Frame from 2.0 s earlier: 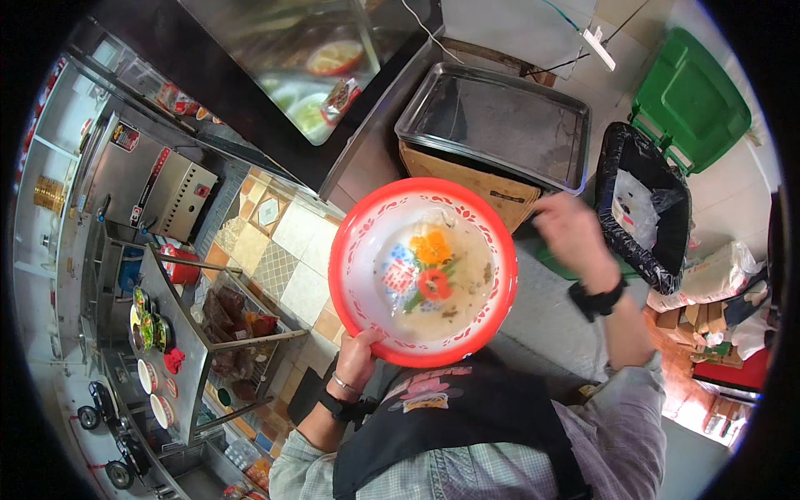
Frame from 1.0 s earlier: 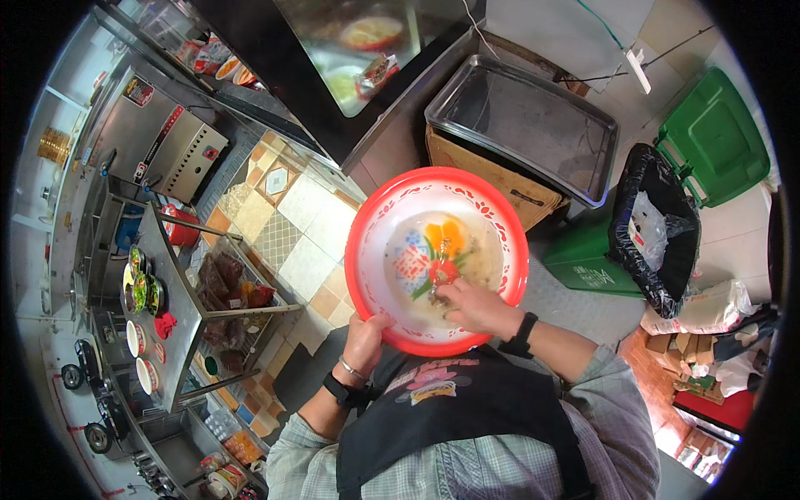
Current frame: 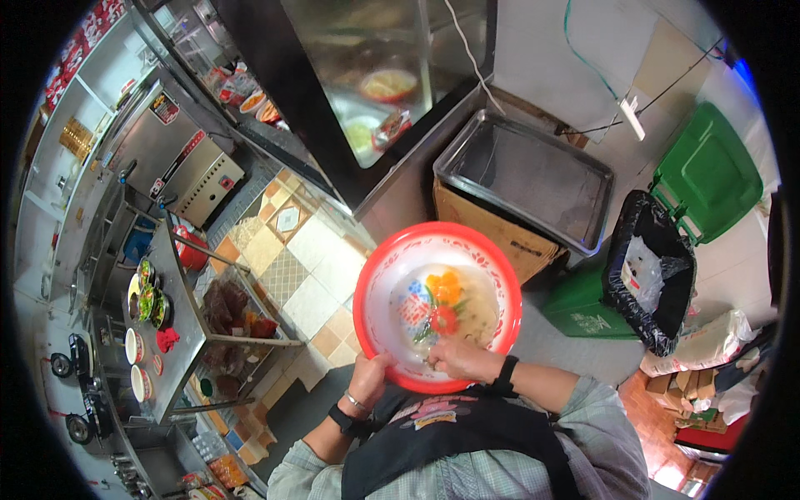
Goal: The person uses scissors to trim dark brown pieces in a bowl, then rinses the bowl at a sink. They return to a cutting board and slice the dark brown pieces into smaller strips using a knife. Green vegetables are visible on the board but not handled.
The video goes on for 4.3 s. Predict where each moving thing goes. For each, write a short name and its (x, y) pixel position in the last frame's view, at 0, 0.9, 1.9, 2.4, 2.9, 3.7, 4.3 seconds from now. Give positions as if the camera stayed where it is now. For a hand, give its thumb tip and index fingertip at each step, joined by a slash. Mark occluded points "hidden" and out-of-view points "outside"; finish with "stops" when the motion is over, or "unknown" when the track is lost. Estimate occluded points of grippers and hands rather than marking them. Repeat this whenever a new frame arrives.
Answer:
red-rimmed floral enamel basin: (438, 307) (427, 308) (217, 269) (165, 226) (147, 210) (122, 259) (100, 283)
left hand: (392, 359)/(393, 344) (388, 360)/(388, 351) (213, 315)/(215, 306) (164, 254)/(169, 252) (151, 224)/(154, 224) (125, 252)/(128, 258) (98, 279)/(99, 287)
right hand: (438, 368)/(435, 364) (634, 260)/(634, 249) (315, 299)/(316, 295) (239, 215)/(239, 216) (215, 184)/(217, 185) (155, 212)/(154, 216) (124, 225)/(117, 220)

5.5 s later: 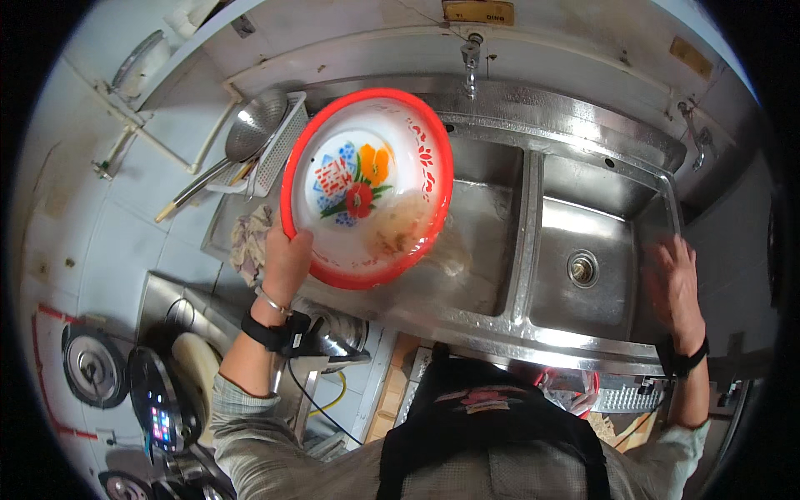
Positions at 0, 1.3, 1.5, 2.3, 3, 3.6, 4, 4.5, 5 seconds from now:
red-rimmed floral enamel basin: (366, 187) (462, 166) (482, 162) (438, 152) (456, 149) (412, 177) (375, 197) (315, 382) (349, 408)
left hand: (302, 236)/(302, 208) (419, 199)/(425, 198) (439, 193)/(443, 194) (430, 145)/(442, 147) (427, 152)/(439, 145) (392, 193)/(412, 175) (314, 204)/(326, 182) (223, 453)/(220, 384) (361, 450)/(377, 443)
right hand: (654, 271)/(652, 246) (537, 139)/(544, 109) (557, 175)/(560, 155) (460, 190)/(442, 152) (508, 159)/(500, 140) (476, 77)/(498, 92) (464, 169)/(441, 136) (430, 358)/(400, 281) (446, 391)/(431, 357)

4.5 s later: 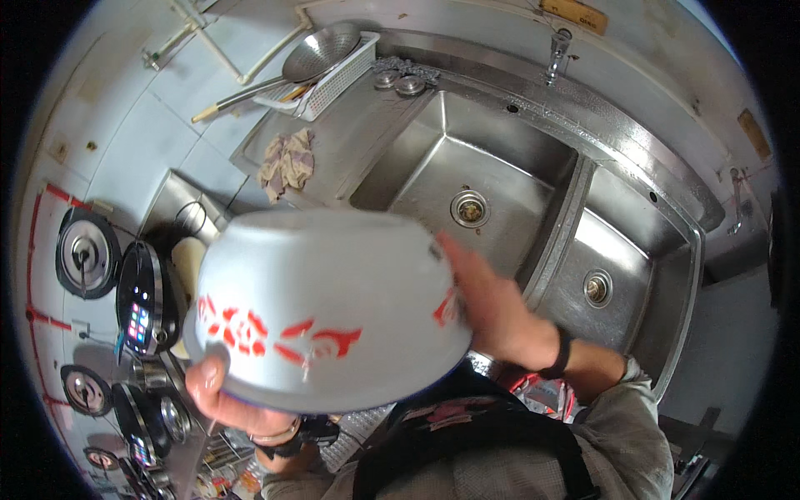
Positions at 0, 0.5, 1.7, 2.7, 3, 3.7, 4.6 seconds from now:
red-rimmed floral enamel basin: (329, 309) (345, 351) (418, 253) (390, 284) hidden hidden hidden
left hand: (200, 365)/(221, 286) (336, 400)/(353, 398) (383, 454)/(390, 451) (393, 465)/(385, 461) (346, 484)/(341, 475) outside outside
right hand: (445, 321)/(444, 232) (436, 365)/(432, 327) (454, 268)/(448, 273) (424, 417)/(426, 416) (373, 404)/(381, 396) outside outside

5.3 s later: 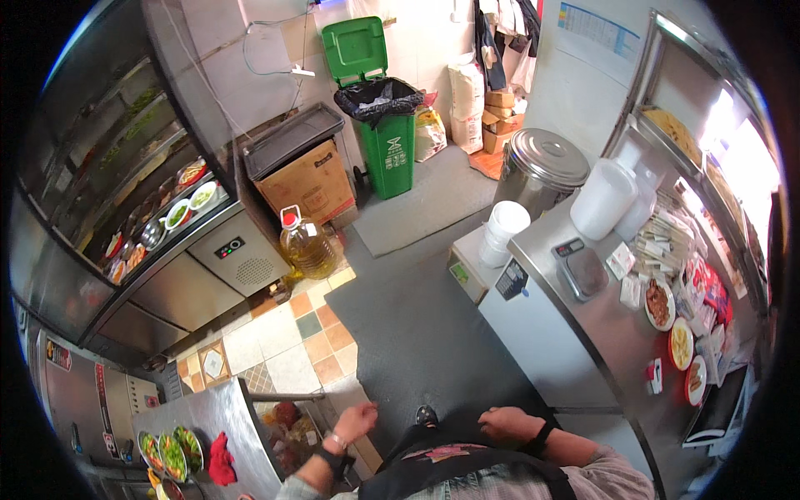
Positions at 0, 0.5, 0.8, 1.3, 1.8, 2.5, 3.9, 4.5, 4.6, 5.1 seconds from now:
left hand: (376, 413)/(376, 407) (346, 313)/(349, 318) (300, 304)/(293, 309) (390, 143)/(393, 148) (432, 103)/(435, 108) (486, 78)/(488, 82) (611, 136)/(610, 138) (612, 148)/(611, 148) (624, 152)/(624, 151) (678, 162)/(678, 165)
right hand: (484, 431)/(485, 428) (447, 292)/(449, 297) (410, 217)/(410, 220) (434, 170)/(435, 176) (453, 106)/(453, 109) (493, 95)/(492, 100) (585, 137)/(583, 139) (638, 160)/(637, 163) (644, 167)/(642, 171) (683, 224)/(682, 226)

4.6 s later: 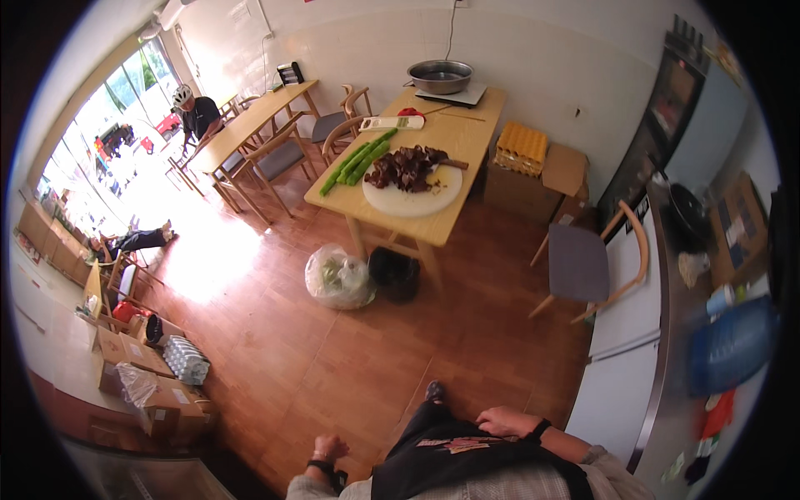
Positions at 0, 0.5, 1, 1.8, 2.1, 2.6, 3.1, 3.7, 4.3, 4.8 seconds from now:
large dark brown wood ear mushroom piece: hidden hidden (417, 207) (417, 207) (417, 207) (418, 194) (420, 208) (421, 195) (424, 188) (430, 199)
small dark brown wood ear mushroom piece: hidden (437, 155) (437, 155) (419, 158) (433, 151) (441, 163) (440, 157) (435, 151) (413, 155) hidden
left hand: (339, 436)/(341, 438) (318, 243)/(318, 239) (419, 192)/(405, 181) (414, 183)/(405, 178) (421, 198)/(401, 200) (413, 185)/(400, 185) (424, 202)/(410, 209) (416, 183)/(411, 184) (413, 167)/(407, 169) (411, 183)/(411, 185)
right hand: (482, 426)/(477, 422) (632, 295)/(634, 297) (460, 169)/(455, 167) (432, 163)/(427, 163) (434, 153)/(432, 155) (440, 166)/(430, 169) (441, 155)/(437, 159) (436, 152)/(433, 156) (425, 163)/(405, 166) (412, 157)/(407, 163)

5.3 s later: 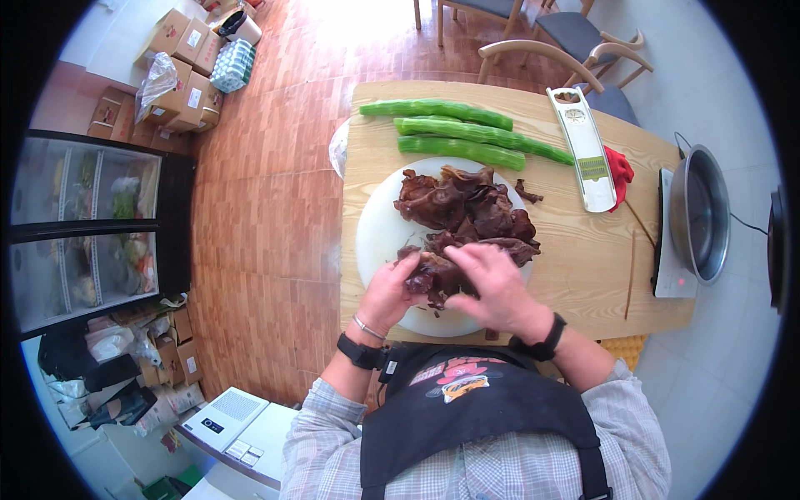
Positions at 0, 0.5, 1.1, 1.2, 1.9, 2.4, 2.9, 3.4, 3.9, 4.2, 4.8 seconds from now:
cleaver with wooden handle: (491, 332) (491, 332) (491, 332) (491, 332) (491, 332) (491, 332) (491, 332) (491, 332) (513, 302) (529, 314) (553, 313)
large dark brown wood ear mushroom piece: (434, 275) (435, 280) (441, 280) (443, 278) (442, 267) (444, 270) (437, 272) (430, 298) (450, 266) (442, 246) (408, 249)
left hand: (417, 255)/(430, 254) (427, 272)/(439, 262) (435, 266)/(442, 266) (441, 272)/(446, 272) (443, 286)/(444, 272) (422, 274)/(427, 267) (425, 276)/(428, 260) (419, 298)/(423, 282) (447, 264)/(451, 252) (435, 238)/(440, 229) (400, 259)/(403, 260)
right hand: (461, 291)/(453, 251) (451, 285)/(451, 271) (465, 284)/(457, 265) (466, 278)/(458, 264) (460, 285)/(459, 274) (472, 268)/(463, 264) (457, 285)/(450, 274) (487, 294)/(483, 280) (486, 317)/(500, 304) (503, 319)/(499, 308) (544, 362)/(551, 343)

